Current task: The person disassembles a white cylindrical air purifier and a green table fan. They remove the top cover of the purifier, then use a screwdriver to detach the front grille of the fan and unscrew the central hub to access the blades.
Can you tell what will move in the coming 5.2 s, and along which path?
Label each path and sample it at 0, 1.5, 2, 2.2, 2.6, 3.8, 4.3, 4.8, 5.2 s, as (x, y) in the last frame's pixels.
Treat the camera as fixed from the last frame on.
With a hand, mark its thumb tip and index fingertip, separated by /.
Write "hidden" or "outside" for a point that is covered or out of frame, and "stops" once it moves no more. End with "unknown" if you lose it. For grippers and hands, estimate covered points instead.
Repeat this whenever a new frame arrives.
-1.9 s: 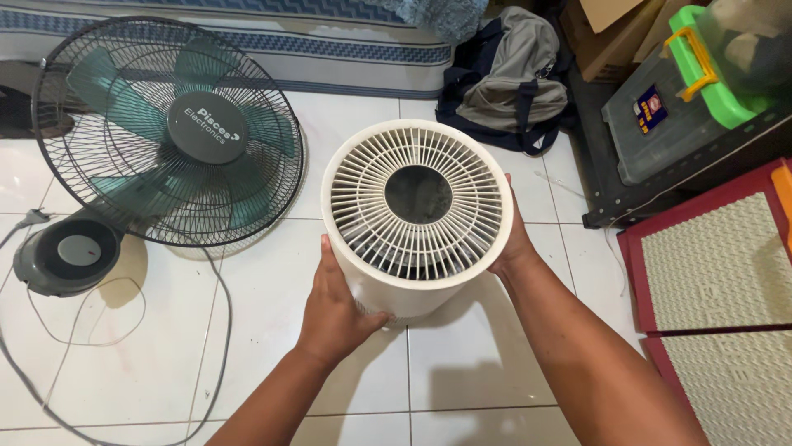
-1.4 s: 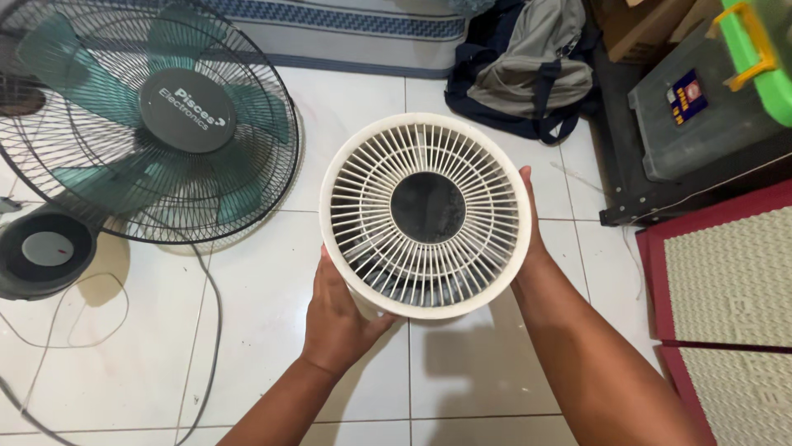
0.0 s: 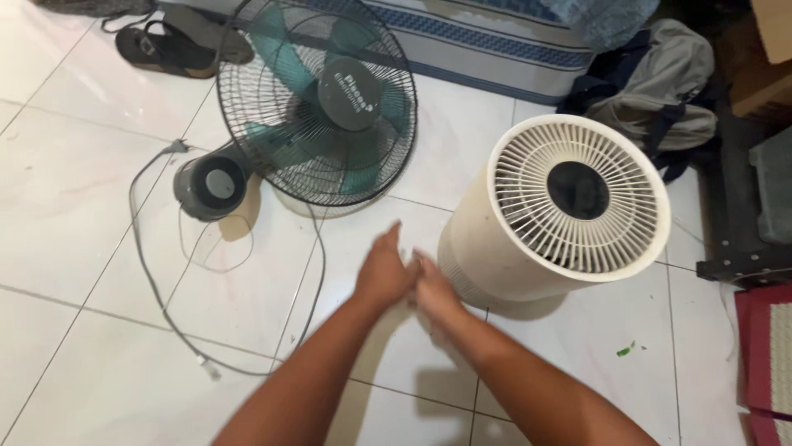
green-bladed table fan: (307, 111) (300, 122) (293, 118) (292, 115) (297, 110) (269, 128) stops
orange-handled screwdriver: hidden (286, 246) (238, 205) (225, 187) (218, 185) (113, 146) (10, 176) (180, 226) (220, 242)
left hand: (422, 263)/(395, 212) (250, 218)/(224, 198) (171, 223)/(148, 227) (172, 239)/(133, 227) (175, 249)/(133, 235) (58, 128)/(102, 106) outside/(43, 109) (18, 150)/(38, 113) (160, 230)/(177, 192)
right hand: (397, 258)/(399, 227) (274, 254)/(294, 250) (229, 208)/(246, 210) (210, 199)/(231, 191) (208, 194)/(226, 184) (93, 156)/(121, 127) outside (112, 170)/(172, 148) (177, 201)/(217, 183)

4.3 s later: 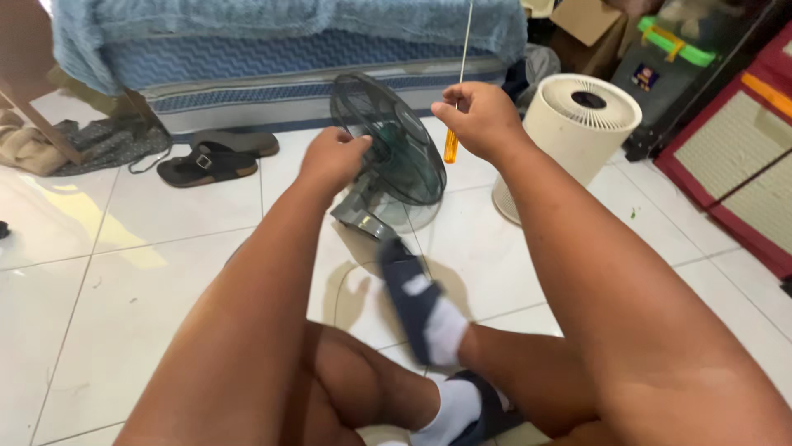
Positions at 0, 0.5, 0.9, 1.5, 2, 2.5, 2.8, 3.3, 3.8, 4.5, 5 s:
green-bladed table fan: (386, 155) (386, 155) (386, 155) (379, 163) (359, 182) (357, 182) (363, 185) (369, 189) (383, 196) stops
orange-handled screwdriver: (455, 118) (475, 157) (445, 199) (445, 221) (434, 229) (406, 211) (416, 214) (420, 208) (426, 166) (370, 125) (376, 129)
left hand: (381, 127)/(356, 133) (339, 168)/(308, 158) (367, 236)/(355, 213) (359, 254)/(342, 241) (291, 233)/(289, 224) (316, 192)/(303, 189) (315, 184)/(307, 203) (325, 189)/(321, 211) (368, 213)/(361, 224) (341, 152)/(330, 138) (338, 162)/(333, 157)
right hand: (409, 92)/(424, 75) (444, 131)/(446, 123) (416, 180)/(417, 170) (431, 205)/(431, 201) (420, 221)/(422, 211) (390, 206)/(399, 186) (401, 207)/(413, 202) (400, 186)/(416, 191) (407, 168)/(422, 160) (336, 159)/(375, 134) (346, 169)/(382, 142)

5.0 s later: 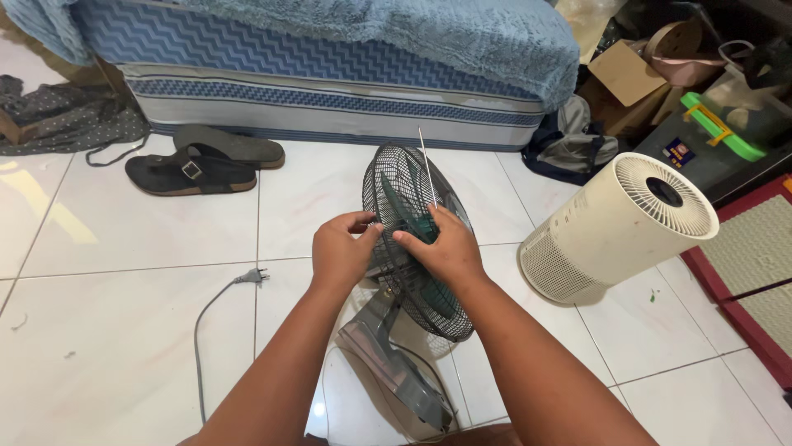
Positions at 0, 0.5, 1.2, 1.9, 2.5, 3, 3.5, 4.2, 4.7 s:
green-bladed table fan: (410, 260) (409, 262) (410, 264) (412, 264) (417, 259) (412, 250) (407, 258) (408, 265) (374, 258)
orange-handled screwdriver: (432, 188) (431, 188) (431, 192) (432, 196) (461, 213) (460, 258) (441, 264) (433, 283) (410, 281)
left hand: (381, 224)/(372, 213) (382, 223)/(374, 215) (385, 238)/(374, 238) (393, 235)/(371, 228) (422, 273)/(386, 239) (385, 239)/(375, 239) (366, 242)/(363, 258) (393, 311)/(365, 304) (311, 257)/(290, 262)
right hand: (390, 235)/(432, 201) (391, 235)/(433, 201) (388, 240)/(432, 202) (392, 244)/(432, 206) (447, 231)/(449, 217) (442, 262)/(452, 241) (390, 305)/(438, 254) (401, 335)/(429, 267) (393, 339)/(406, 275)

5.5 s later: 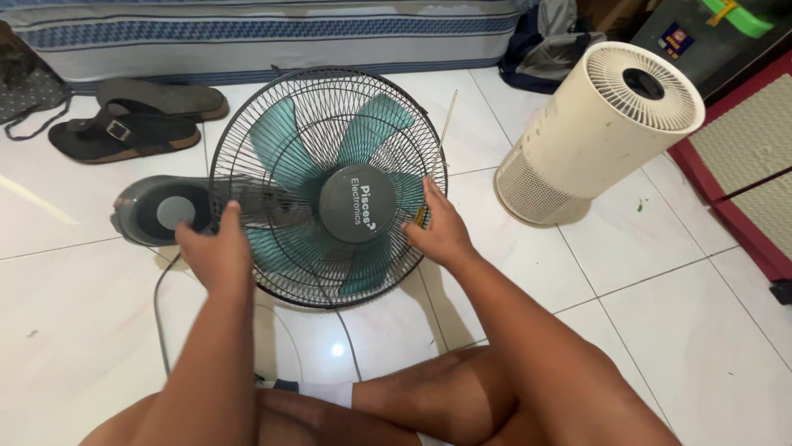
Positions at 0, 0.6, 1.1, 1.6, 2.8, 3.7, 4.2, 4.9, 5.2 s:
green-bladed table fan: (317, 192) (303, 182) (303, 180) (316, 188) (329, 194) (350, 215) (348, 227) (354, 193) (364, 188)
orange-handled screwdriver: (429, 186) (415, 195) (438, 198) (450, 224) (467, 245) (451, 268) (442, 280) stops
left hand: (236, 198)/(193, 212) (289, 211)/(199, 179) (332, 230)/(254, 195) (332, 259)/(266, 202) (291, 334)/(275, 346) (251, 271)/(236, 287) (74, 189)/(88, 186) (421, 222)/(415, 205) (461, 169)/(459, 163)
right hand: (403, 224)/(430, 171) (387, 217)/(410, 179) (414, 187)/(425, 174) (445, 199)/(437, 197) (466, 214)/(460, 221) (467, 171)/(473, 166) (498, 189)/(482, 174) (461, 160)/(461, 148) (465, 158)/(457, 160)

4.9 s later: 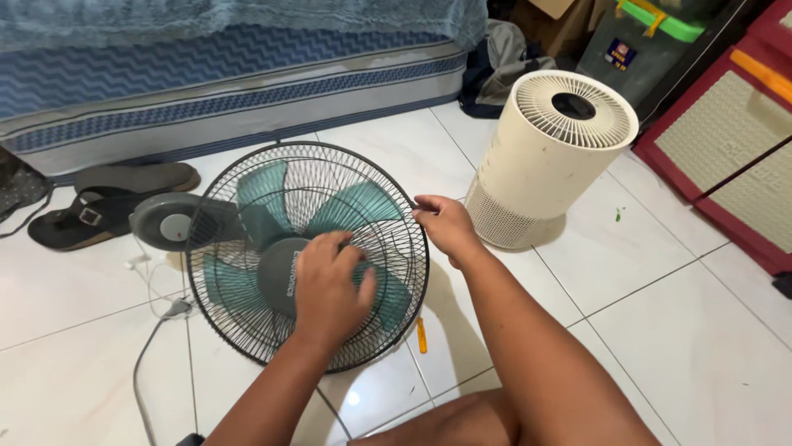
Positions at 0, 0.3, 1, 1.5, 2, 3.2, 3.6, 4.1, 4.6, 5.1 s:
green-bladed table fan: (299, 251) (309, 246) (321, 245) (322, 244) (325, 245) (297, 252) (290, 251) stops
left hand: (368, 272)/(358, 256) (407, 212)/(405, 206) (411, 210)/(407, 202) (407, 213)/(403, 197) (410, 210)/(406, 189) (382, 341)/(391, 337) (375, 347)/(379, 339) (382, 337)/(384, 333) (367, 336)/(382, 331) (372, 340)/(376, 337)
right hand: (405, 204)/(407, 190) (409, 201)/(403, 203) (412, 195)/(406, 191) (412, 193)/(407, 193) (414, 197)/(407, 196) (413, 239)/(408, 238) (405, 242)/(403, 242) (405, 240)/(403, 243) stops

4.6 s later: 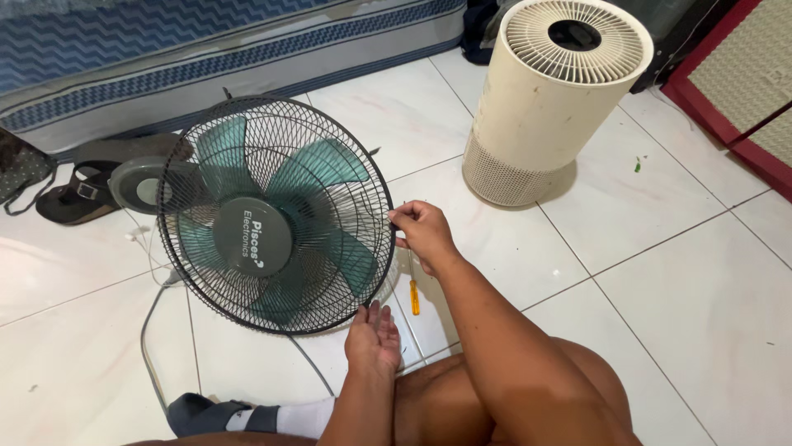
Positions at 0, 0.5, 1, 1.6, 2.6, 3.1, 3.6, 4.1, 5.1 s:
green-bladed table fan: (267, 214) (267, 219) (268, 219) (268, 217) (277, 214) stops
left hand: (360, 300)/(376, 295) (364, 304)/(371, 300) (373, 303)/(381, 300) (375, 301)/(394, 290) (250, 321)/(256, 312) (265, 323)/(284, 335) (196, 275)/(212, 276) (201, 259)/(214, 268) (195, 264)/(204, 282)
right hand: (379, 202)/(380, 206) (378, 203)/(379, 208) (379, 204)/(380, 209) (383, 196)/(384, 200) (394, 202)/(392, 205) (405, 190)/(402, 194) (394, 187)/(402, 175) (386, 203)/(409, 180) (454, 145)/(471, 128)

